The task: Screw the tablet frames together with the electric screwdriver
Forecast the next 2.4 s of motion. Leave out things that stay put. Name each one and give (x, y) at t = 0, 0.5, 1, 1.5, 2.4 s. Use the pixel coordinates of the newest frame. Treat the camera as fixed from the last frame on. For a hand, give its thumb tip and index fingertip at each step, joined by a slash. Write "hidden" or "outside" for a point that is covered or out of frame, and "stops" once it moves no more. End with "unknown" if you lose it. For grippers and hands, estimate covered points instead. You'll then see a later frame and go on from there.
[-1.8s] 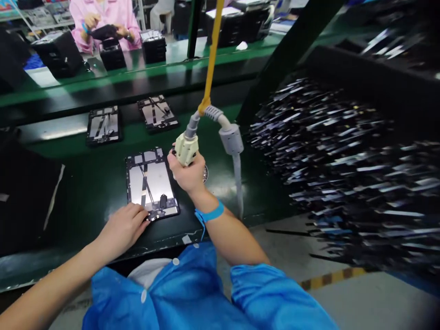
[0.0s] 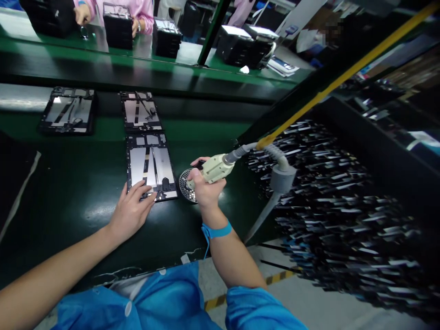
cream electric screwdriver: (215, 169) (215, 170) (215, 169) (192, 178) (198, 171)
right hand: (193, 168)/(196, 163) (193, 169)/(196, 164) (194, 168)/(197, 164) (164, 180)/(171, 170) (172, 173)/(176, 164)

